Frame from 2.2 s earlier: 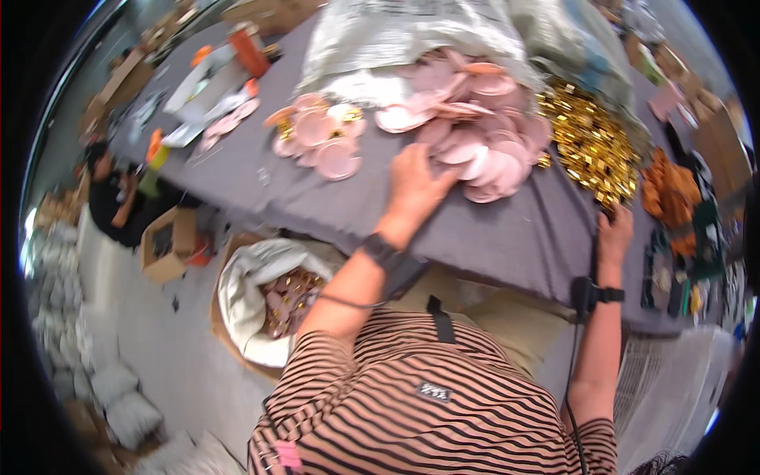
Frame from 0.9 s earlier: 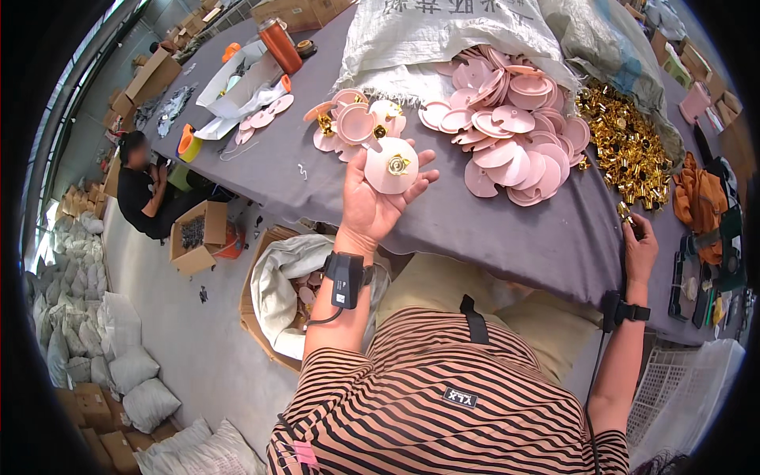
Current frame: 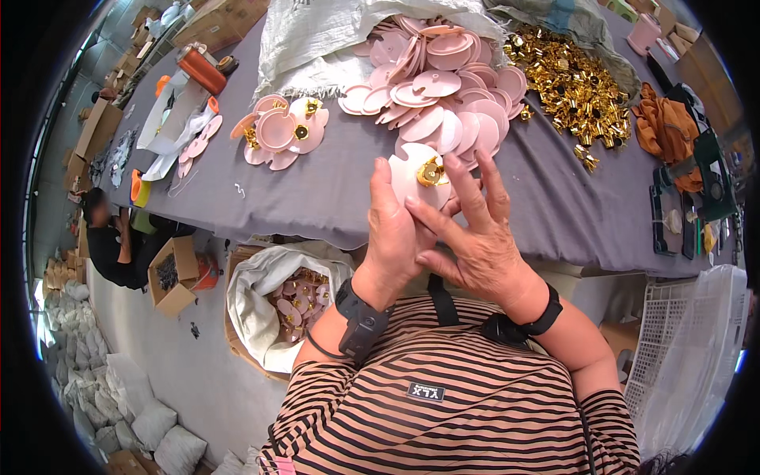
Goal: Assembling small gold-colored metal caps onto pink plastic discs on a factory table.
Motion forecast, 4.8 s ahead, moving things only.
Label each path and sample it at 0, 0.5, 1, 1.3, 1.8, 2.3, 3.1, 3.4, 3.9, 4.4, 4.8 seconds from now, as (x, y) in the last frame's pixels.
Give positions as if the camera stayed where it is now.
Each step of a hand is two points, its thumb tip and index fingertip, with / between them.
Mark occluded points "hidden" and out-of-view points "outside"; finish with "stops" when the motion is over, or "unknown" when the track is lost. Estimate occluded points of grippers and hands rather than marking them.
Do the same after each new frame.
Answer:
pink disc with gold cap: (418, 178) (421, 186) (294, 138) (305, 159) stops
pink plastic disc: hidden hidden hidden hidden (422, 92) (476, 158) (480, 181) (400, 168) (336, 155) stops
gold metal cap: (588, 160) (588, 160) (588, 160) (591, 160) (605, 161) (487, 191) hidden hidden hidden hidden hidden
pink plastic disc: hidden hidden hidden hidden (435, 136) (435, 136) (435, 136) (435, 136) (438, 136) (416, 133) (447, 168)
gold metal cap: hidden hidden hidden hidden hidden (581, 150) (581, 150) (581, 150) (579, 149) (543, 149) (459, 184)
left hand: (381, 157)/(449, 147) (387, 164)/(453, 157) (319, 158)/(302, 130) (413, 142)/(404, 119) (421, 102)/(419, 97) (460, 145)/(487, 139) (473, 175)/(488, 154) (428, 177)/(400, 132) (447, 154)/(432, 116) (438, 148)/(428, 125) (448, 157)/(445, 151)
right hand: (426, 255)/(417, 209) (431, 255)/(426, 211) (564, 198)/(566, 174) (592, 165)/(598, 152) (602, 161)/(609, 151) (482, 197)/(486, 176) (486, 205)/(490, 185) (504, 185)/(508, 165) (580, 154)/(582, 139) (542, 159)/(549, 146) (472, 192)/(474, 173)

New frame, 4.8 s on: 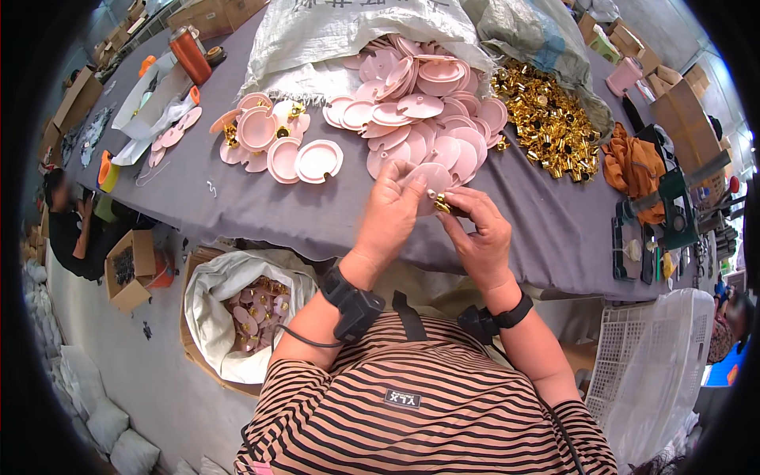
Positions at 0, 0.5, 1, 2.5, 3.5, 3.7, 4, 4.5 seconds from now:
pink plastic disc: (427, 188) (442, 193) (257, 107) hidden hidden hidden hidden hidden
pink plastic disc: hidden hidden hidden (431, 75) (503, 94) (510, 84) (463, 84) (458, 141)
gold metal cap: hidden hidden hidden (559, 162) (534, 186) (535, 182) (543, 184) (550, 180)
left hand: (428, 177)/(425, 171) (447, 204)/(445, 187) (276, 104)/(272, 90) (436, 72)/(427, 50) (504, 85)/(517, 85) (510, 77)/(529, 80) (440, 70)/(484, 78) (414, 124)/(459, 120)
right hand: (447, 212)/(452, 194) (457, 208)/(460, 194) (451, 210)/(460, 179) (557, 170)/(563, 161) (531, 188)/(537, 182) (533, 185)/(538, 178) (539, 188)/(544, 179) (543, 193)/(553, 179)

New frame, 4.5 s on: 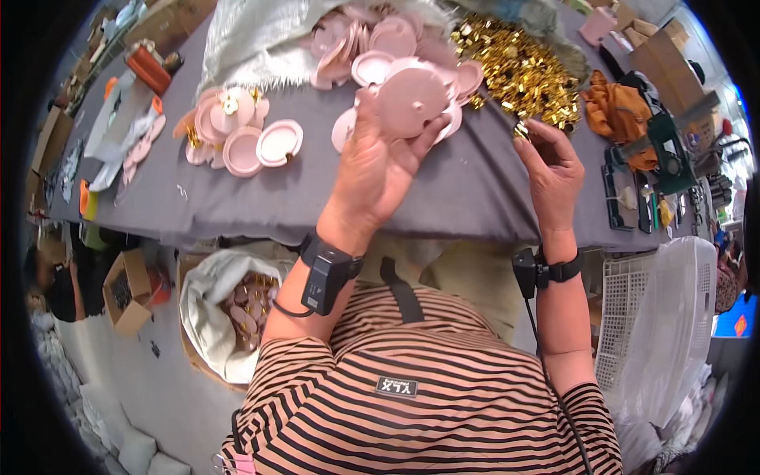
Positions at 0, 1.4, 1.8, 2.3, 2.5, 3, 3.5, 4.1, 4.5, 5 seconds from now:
pink plastic disc: hidden (360, 132) (339, 106) (374, 99) (415, 98) (451, 111) (467, 128) (284, 91) (277, 113) (277, 113)
gold metal cap: hidden (499, 113) (510, 115) (505, 122) (509, 116) (493, 126) (479, 152) hidden hidden hidden
left hand: (362, 91)/(411, 80) (363, 149)/(359, 111) (349, 114)/(344, 96) (370, 86)/(365, 73) (404, 100)/(412, 88) (422, 97)/(459, 102) (459, 131)/(471, 120) (304, 98)/(291, 77) (386, 100)/(383, 79) (389, 101)/(379, 68)
right hand: (516, 144)/(524, 128) (508, 112)/(500, 101) (513, 120)/(514, 108) (506, 124)/(507, 113) (509, 120)/(507, 107) (481, 134)/(493, 116) (477, 161)/(485, 137) (462, 159)/(470, 131) (529, 121)/(530, 109) (525, 131)/(534, 129)

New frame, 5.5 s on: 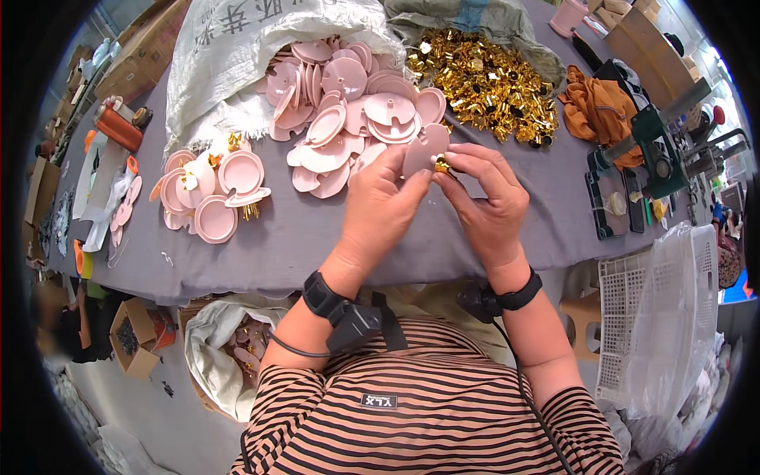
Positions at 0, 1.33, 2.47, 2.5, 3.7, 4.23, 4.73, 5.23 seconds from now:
pink plastic disc: (425, 151) (211, 172) stops
gold metal cap: (441, 164) (214, 162) stops
pink plastic disc: hidden (386, 157) (432, 160) (429, 163) hidden hidden hidden hidden
gold metal cap: hidden (527, 137) (446, 167) (444, 170) hidden hidden hidden hidden
pink plastic disc: hidden hidden hidden hidden (374, 140) (386, 118) (427, 176) (433, 186)
gold metal cap: hidden hidden hidden hidden (518, 141) (517, 138) (458, 167) (459, 199)
left hand: (427, 167)/(428, 150) (412, 188)/(402, 151) (435, 184)/(433, 169) (435, 186)/(431, 175) (390, 151)/(385, 128) (370, 116)/(367, 90) (412, 141)/(450, 143) (431, 153)/(471, 168)
right hand: (447, 174)/(456, 154) (526, 142)/(528, 121) (455, 176)/(459, 159) (454, 178)/(458, 160) (514, 147)/(520, 131) (520, 147)/(526, 130) (454, 187)/(458, 158) (458, 224)/(463, 200)

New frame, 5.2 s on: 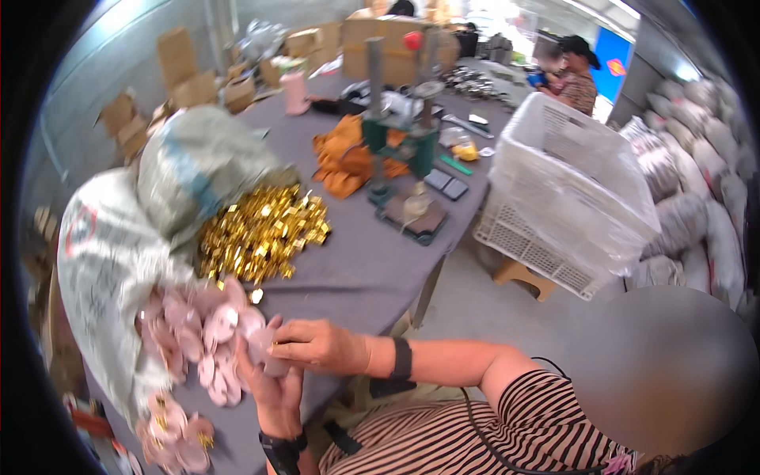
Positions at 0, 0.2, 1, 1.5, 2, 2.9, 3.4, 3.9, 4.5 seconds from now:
pink plastic disc: (264, 350) (275, 331) (143, 422) hidden hidden hidden hidden hidden hidden
gold metal cap: (277, 349) (294, 335) hidden hidden hidden hidden hidden hidden hidden
pink plastic disc: hidden hidden hidden hidden hidden (213, 362) (248, 389) (259, 388) (251, 400)
gold metal cap: hidden hidden hidden hidden (294, 268) (303, 287) (271, 372) (286, 386) (287, 385)
left hand: (243, 334)/(277, 316) (258, 319)/(289, 302) (149, 397)/(126, 391) (170, 316)/(176, 323) (179, 315)/(173, 311) (208, 362)/(205, 351) (228, 371)/(257, 341) (241, 365)/(273, 344) (238, 390)/(255, 351)
right hand: (293, 361)/(276, 350) (297, 341)/(289, 323) (305, 316)/(296, 307) (310, 321)/(302, 312) (308, 273)/(297, 264) (305, 288)/(298, 277) (274, 374)/(261, 362) (289, 381)/(274, 376) (282, 384)/(276, 377)

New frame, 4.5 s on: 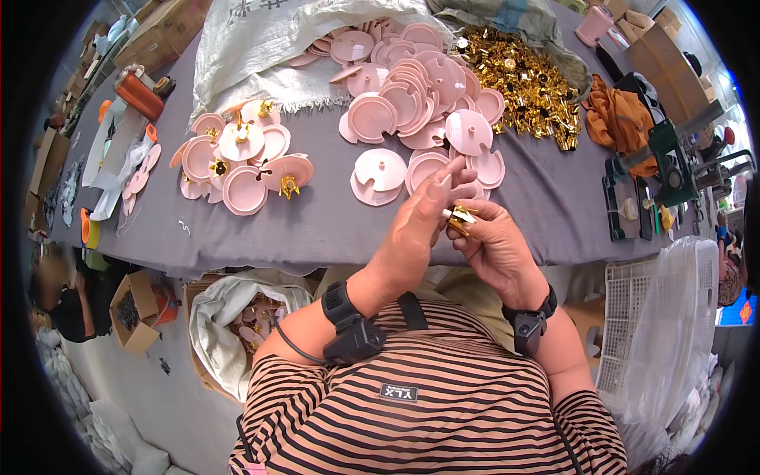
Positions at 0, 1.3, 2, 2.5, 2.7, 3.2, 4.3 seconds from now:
pink plastic disc: (441, 204) (272, 181) stops
pink plastic disc: (380, 170) (392, 167) (421, 178) (408, 179) (418, 177) (284, 134) (279, 143)
gold metal cap: hidden (543, 132) (434, 167) (437, 175) (436, 184) hidden hidden
pink plastic disc: hidden hidden hidden (330, 118) (330, 118) (330, 118) (504, 151)
left hand: (438, 181)/(467, 162) (389, 182)/(383, 149) (432, 207)/(427, 124) (406, 195)/(413, 131) (431, 204)/(428, 142) (297, 151)/(291, 93) (500, 133)/(507, 125)
right hand: (462, 215)/(454, 202) (544, 134)/(546, 125) (443, 183)/(440, 159) (443, 188)/(443, 165) (447, 191)/(441, 173) (460, 180)/(465, 143) (560, 148)/(566, 133)

